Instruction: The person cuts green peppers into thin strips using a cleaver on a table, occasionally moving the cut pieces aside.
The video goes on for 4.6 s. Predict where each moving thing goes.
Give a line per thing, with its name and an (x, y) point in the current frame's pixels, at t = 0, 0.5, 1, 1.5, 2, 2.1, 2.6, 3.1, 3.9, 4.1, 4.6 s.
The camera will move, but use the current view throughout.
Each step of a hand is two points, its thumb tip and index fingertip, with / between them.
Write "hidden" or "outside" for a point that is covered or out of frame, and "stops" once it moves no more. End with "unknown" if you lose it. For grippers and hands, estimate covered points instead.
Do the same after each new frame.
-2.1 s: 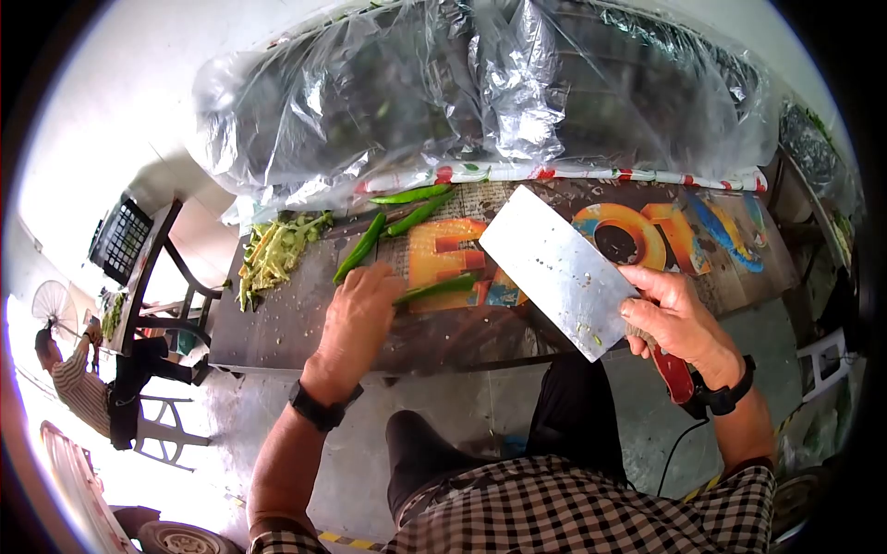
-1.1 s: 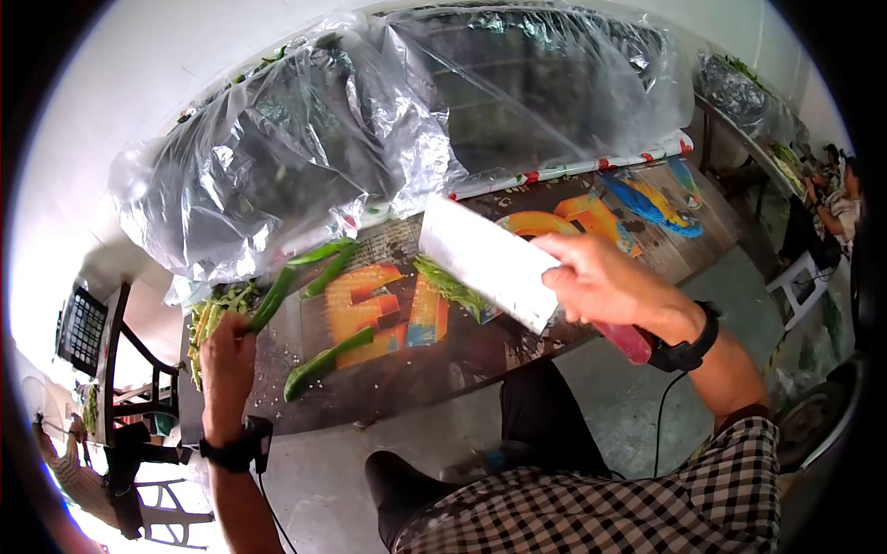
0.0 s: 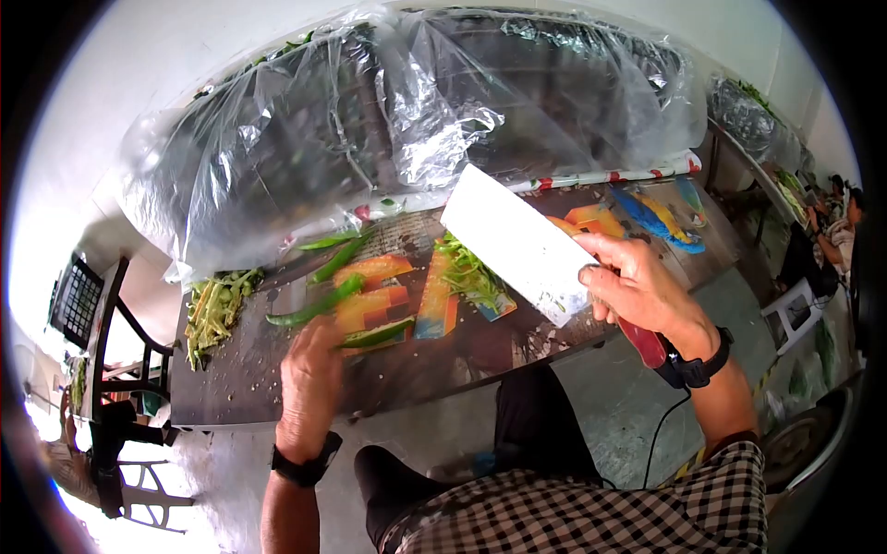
cleaver with red handle: (521, 247) (461, 310) (447, 316) (437, 329) (435, 333) (441, 330) (458, 326) (459, 330) (457, 343) stops
halved green pepper: (374, 335) (376, 353) (389, 354) (393, 351) (393, 354) (394, 354) (396, 355) (395, 355) (369, 338) (364, 334) (373, 346)
pale pepper core: hidden hidden hidden hidden hidden hidden hidden hidden (388, 359) (391, 361) (267, 322)
left hand: (336, 354)/(340, 338) (347, 363)/(356, 349) (363, 345)/(358, 340) (366, 347)/(362, 341) (365, 349)/(362, 339) (365, 348)/(363, 339) (367, 347)/(364, 339) (370, 348)/(364, 341) (370, 356)/(372, 336) (371, 359)/(376, 343) (277, 331)/(270, 318)
right hand: (585, 275)/(561, 251) (548, 329)/(518, 300) (538, 328)/(505, 301) (521, 340)/(490, 313) (509, 340)/(480, 318) (511, 334)/(482, 316) (524, 327)/(499, 306) (527, 324)/(505, 309) (519, 342)/(500, 323) (519, 347)/(499, 329) (518, 350)/(497, 341)

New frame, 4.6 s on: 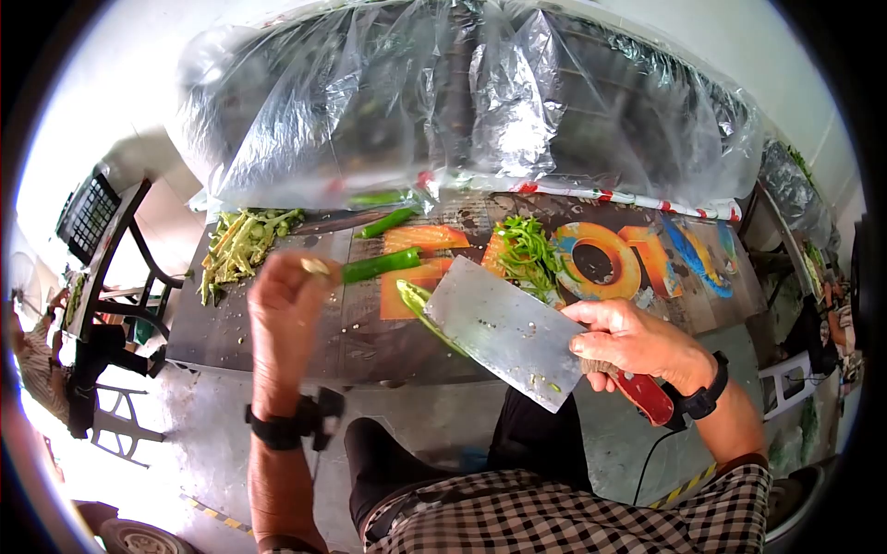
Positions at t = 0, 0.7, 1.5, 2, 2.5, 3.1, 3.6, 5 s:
cleaver with red handle: (507, 332) (537, 300) (511, 337) (565, 249) (563, 259) (552, 253) (547, 258) (479, 299)
long green pepper: (366, 269) (366, 269) (366, 269) (366, 269) (366, 269) (371, 246) (359, 243) (359, 243)
halved green pepper: (427, 314) (446, 327) (335, 310) (431, 317) (439, 307) (419, 307) (447, 319) (392, 321)
left hand: (322, 278)/(320, 262) (423, 336)/(439, 314) (327, 324)/(330, 292) (428, 326)/(435, 301) (439, 314)/(448, 291) (343, 263)/(351, 239) (452, 326)/(459, 317) (460, 349)/(474, 321)
right hand: (575, 346)/(551, 335) (609, 335)/(582, 314) (567, 357)/(538, 338) (611, 280)/(590, 272) (606, 292)/(594, 261) (598, 302)/(593, 266) (601, 302)/(585, 267) (565, 333)/(542, 304)

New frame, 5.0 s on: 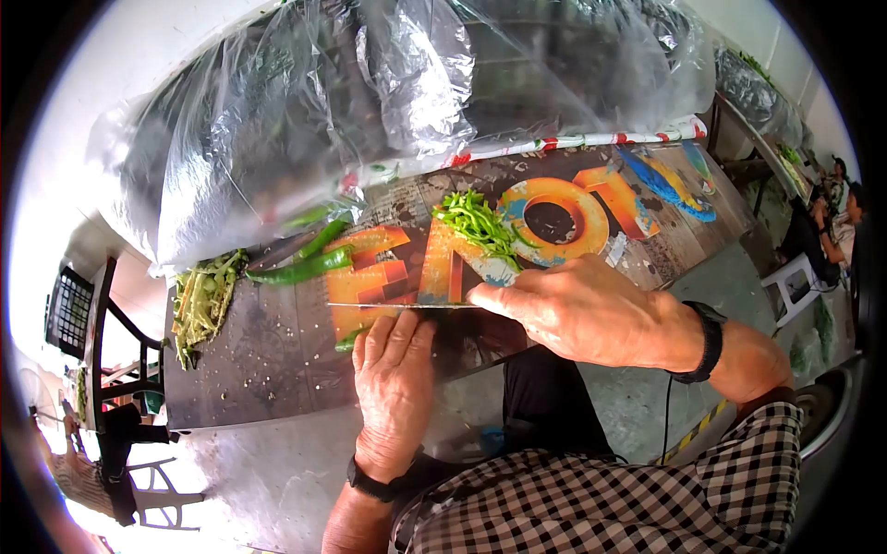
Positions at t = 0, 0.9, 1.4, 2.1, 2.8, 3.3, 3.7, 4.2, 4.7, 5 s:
cleaver with red handle: (416, 306) (395, 308) (355, 297) (398, 303) (414, 288) (408, 303) (396, 303) (422, 297) (407, 312) (370, 308)
halved green pepper: (355, 338) (357, 342) (355, 343) (355, 342) (390, 326) (356, 342) stops
right hand: (523, 319)/(487, 294) (511, 324)/(471, 296) (458, 314)/(418, 288) (506, 333)/(478, 303) (513, 323)/(484, 288) (519, 336)/(489, 306) (503, 340)/(473, 309) (518, 327)/(500, 304) (511, 347)/(494, 319) (473, 342)/(444, 310)

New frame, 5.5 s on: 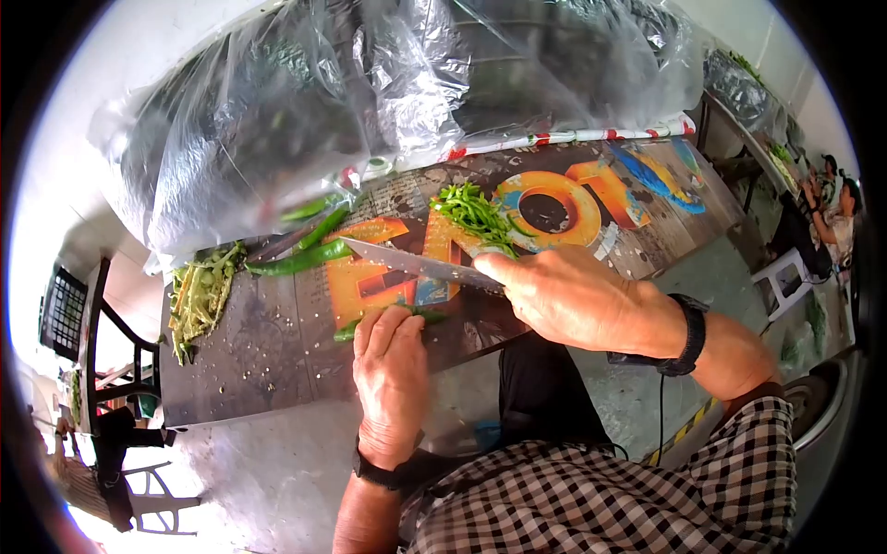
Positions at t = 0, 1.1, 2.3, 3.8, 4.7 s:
cleaver with red handle: (423, 266) (386, 286) (369, 298) (405, 294) (371, 288)
halved green pepper: (388, 320) (347, 333) (336, 339) (418, 316) (409, 310)
left hand: (413, 335)/(417, 318) (408, 338)/(413, 323) (392, 337)/(400, 322) stops
right hand: (513, 302)/(501, 274) (470, 312)/(463, 293) (475, 348)/(470, 322) (501, 322)/(492, 299) (466, 318)/(462, 299)

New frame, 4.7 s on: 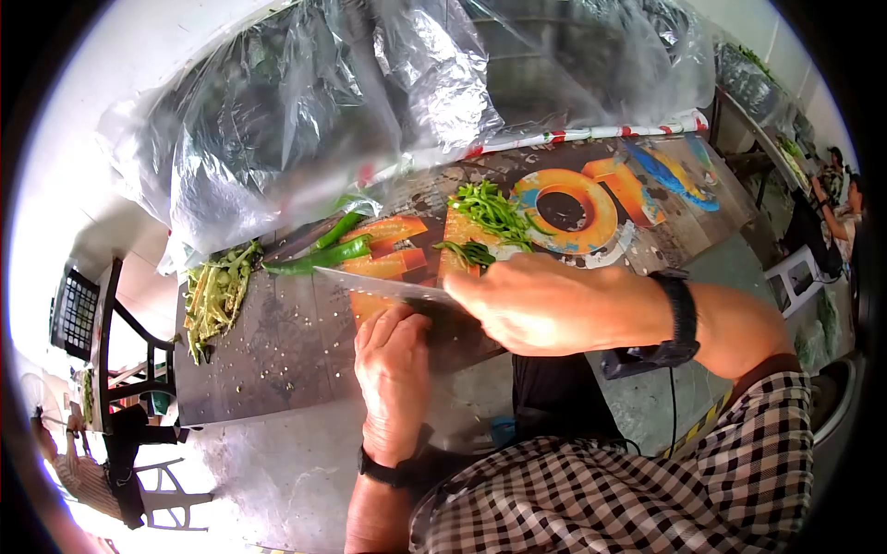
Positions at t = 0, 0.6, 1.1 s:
cleaver with red handle: (392, 288) (406, 296) (343, 285)
right hand: (487, 317)/(483, 299) (504, 322)/(506, 310) (437, 312)/(441, 299)

